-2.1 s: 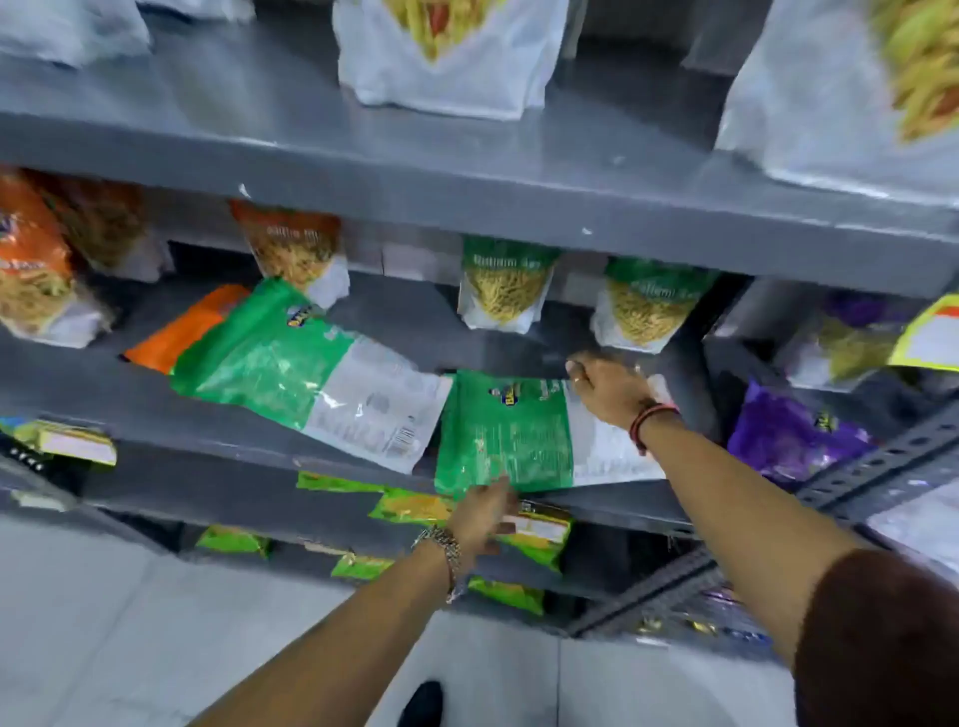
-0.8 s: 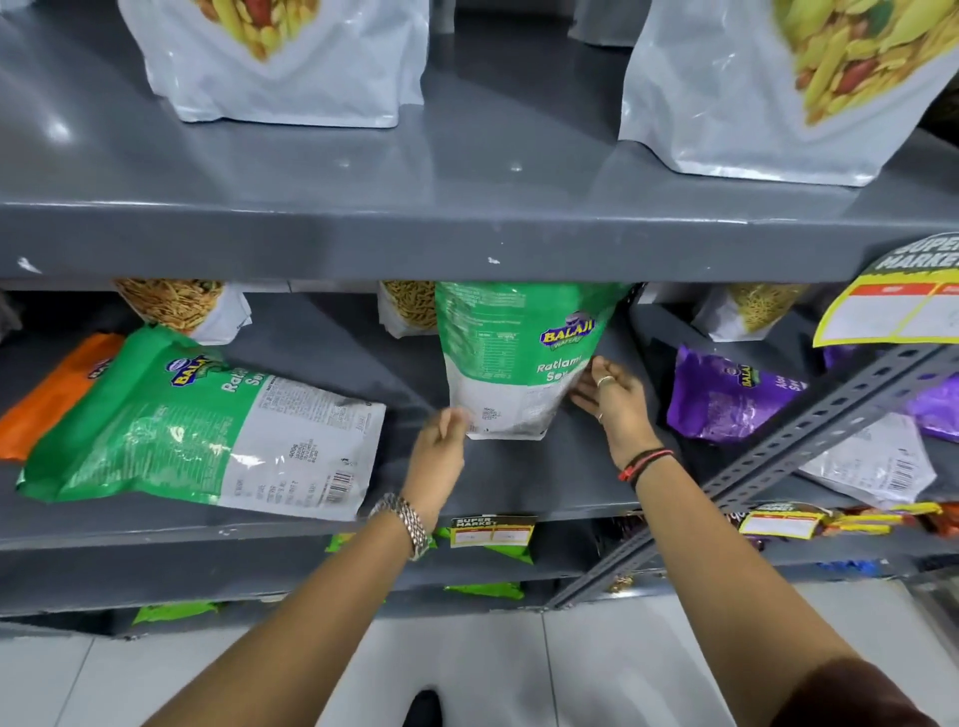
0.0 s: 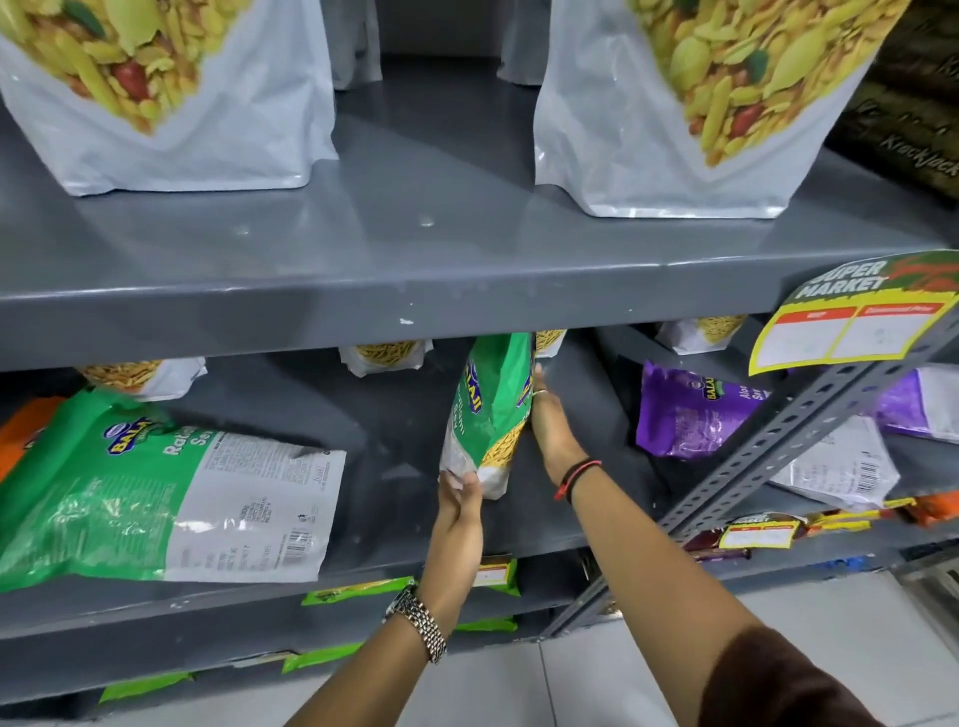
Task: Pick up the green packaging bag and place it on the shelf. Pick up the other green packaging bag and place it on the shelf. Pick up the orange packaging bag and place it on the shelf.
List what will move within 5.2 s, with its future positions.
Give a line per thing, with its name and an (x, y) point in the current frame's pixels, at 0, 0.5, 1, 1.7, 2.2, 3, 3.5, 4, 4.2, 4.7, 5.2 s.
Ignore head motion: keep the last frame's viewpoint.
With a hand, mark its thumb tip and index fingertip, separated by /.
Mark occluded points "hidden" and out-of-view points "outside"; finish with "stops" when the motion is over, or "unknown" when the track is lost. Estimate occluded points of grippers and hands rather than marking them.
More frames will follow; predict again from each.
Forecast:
green Balaji Ratlami Sev bag: (489, 412) (547, 373) (557, 386) stops
green Balaji Ratlami Sev bag: (162, 498) (162, 498) (162, 498) (241, 440) (353, 403) (369, 413) (378, 399) (393, 392) stops
orange Balaji Tikha Mitha bag: (22, 427) (22, 427) (22, 427) (22, 427) (22, 427) (22, 427) (22, 427) (22, 427) (22, 427) outside outside
left hand: (473, 471)/(454, 459) (516, 432)/(515, 409) (328, 572)/(338, 565) (186, 478)/(179, 494) (281, 403)/(286, 404) (311, 487)/(316, 467) (349, 467)/(345, 413) (110, 554)/(102, 533) (9, 569)/(21, 571) outside outside
right hand: (533, 363)/(507, 373) (590, 396)/(585, 389) (411, 457)/(429, 437) (356, 405)/(333, 411) (437, 398)/(420, 406) (439, 424)/(430, 426) (428, 425)/(422, 418) (303, 494)/(280, 484) (202, 451)/(187, 447) (119, 433)/(126, 458) (112, 472)/(64, 461)

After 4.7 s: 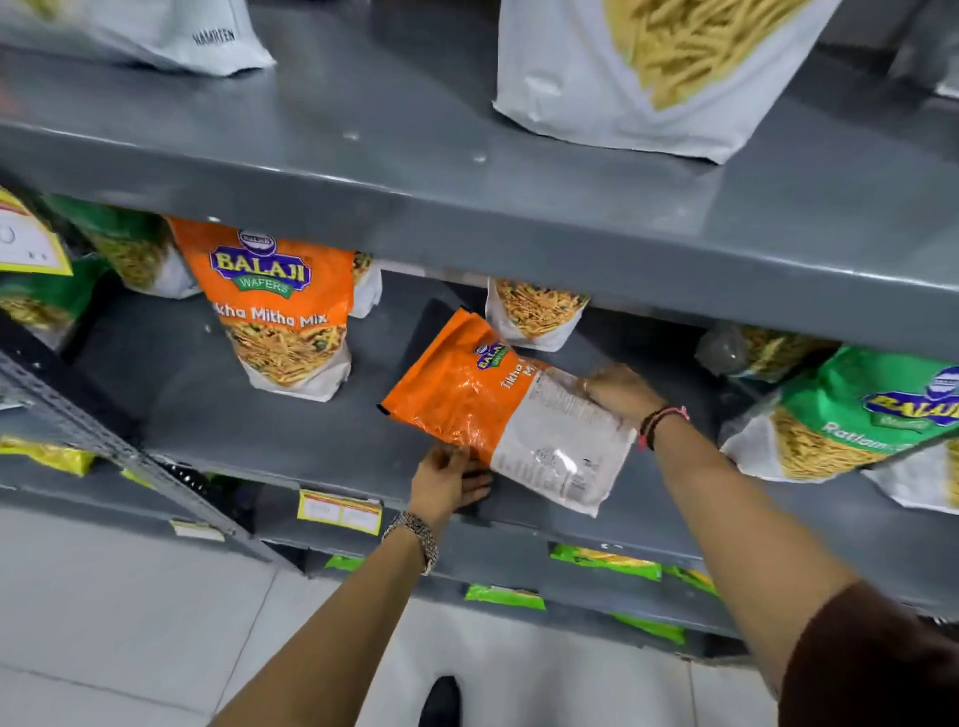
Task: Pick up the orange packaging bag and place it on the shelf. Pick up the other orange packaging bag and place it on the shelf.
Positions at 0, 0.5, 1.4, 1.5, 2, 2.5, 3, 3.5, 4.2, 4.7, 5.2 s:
orange Balaji Tikha Mitha bag: (506, 412) (510, 377) (543, 380) (542, 385) (536, 375) (550, 365) stops
orange Balaji Tikha Mitha bag: (274, 307) (274, 307) (274, 307) (274, 307) (274, 307) (274, 307) (310, 322) (332, 338) (251, 340) stops
left hand: (467, 444)/(471, 453) (458, 365)/(451, 352) (489, 365)/(514, 382) (478, 391)/(483, 394) (526, 450)/(505, 396) (419, 427)/(414, 398) (261, 369)/(248, 341) (245, 376)/(237, 343) (510, 449)/(485, 367) (532, 432)/(511, 383) (505, 450)/(481, 388)
right hand: (574, 381)/(590, 407) (604, 420)/(597, 404) (526, 440)/(520, 442) (556, 442)/(544, 444) (582, 387)/(566, 376) (550, 463)/(558, 446) (316, 381)/(361, 347) (273, 381)/(323, 357) (631, 351)/(632, 334) (635, 339)/(638, 323) (730, 401)/(712, 390)

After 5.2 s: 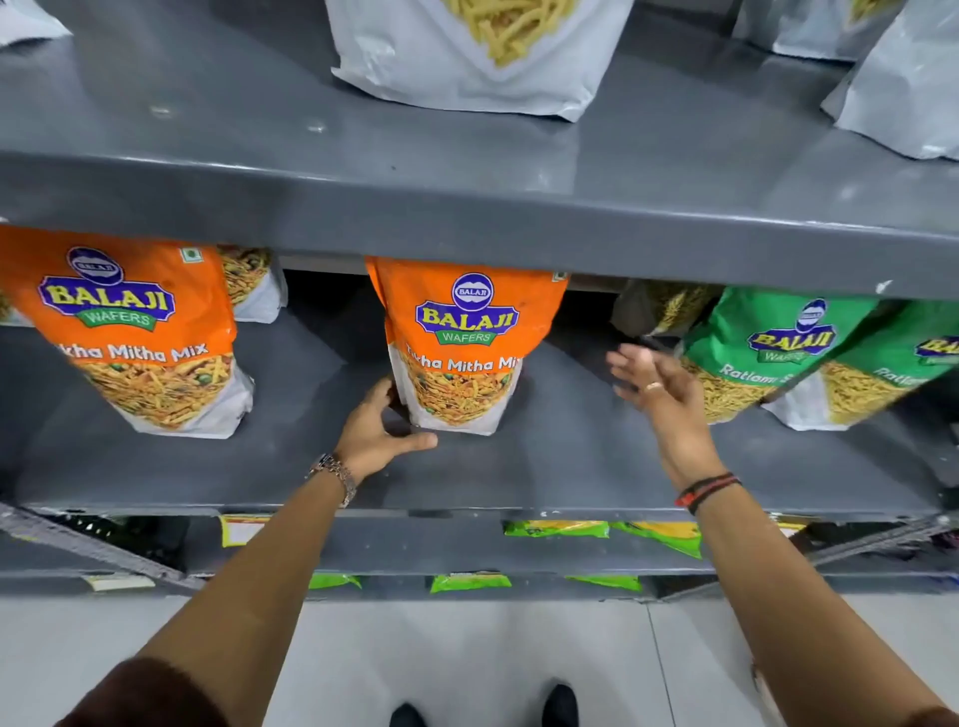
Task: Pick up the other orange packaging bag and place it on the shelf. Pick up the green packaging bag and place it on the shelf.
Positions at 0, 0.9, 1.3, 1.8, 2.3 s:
green Balaji Ratlami Sev bag: (874, 367) (874, 367) (874, 367) (874, 367) (851, 364)
green Balaji Ratlami Sev bag: (764, 352) (708, 349) (719, 355) (741, 361) (741, 361)
left hand: (436, 439)/(405, 381) (743, 429)/(675, 366) (740, 432)/(681, 380) (744, 458)/(739, 452) (825, 425)/(782, 403)
right hand: (637, 358)/(621, 350) (790, 373)/(782, 337) (791, 369)/(778, 354) (910, 420)/(928, 402) (874, 421)/(887, 388)

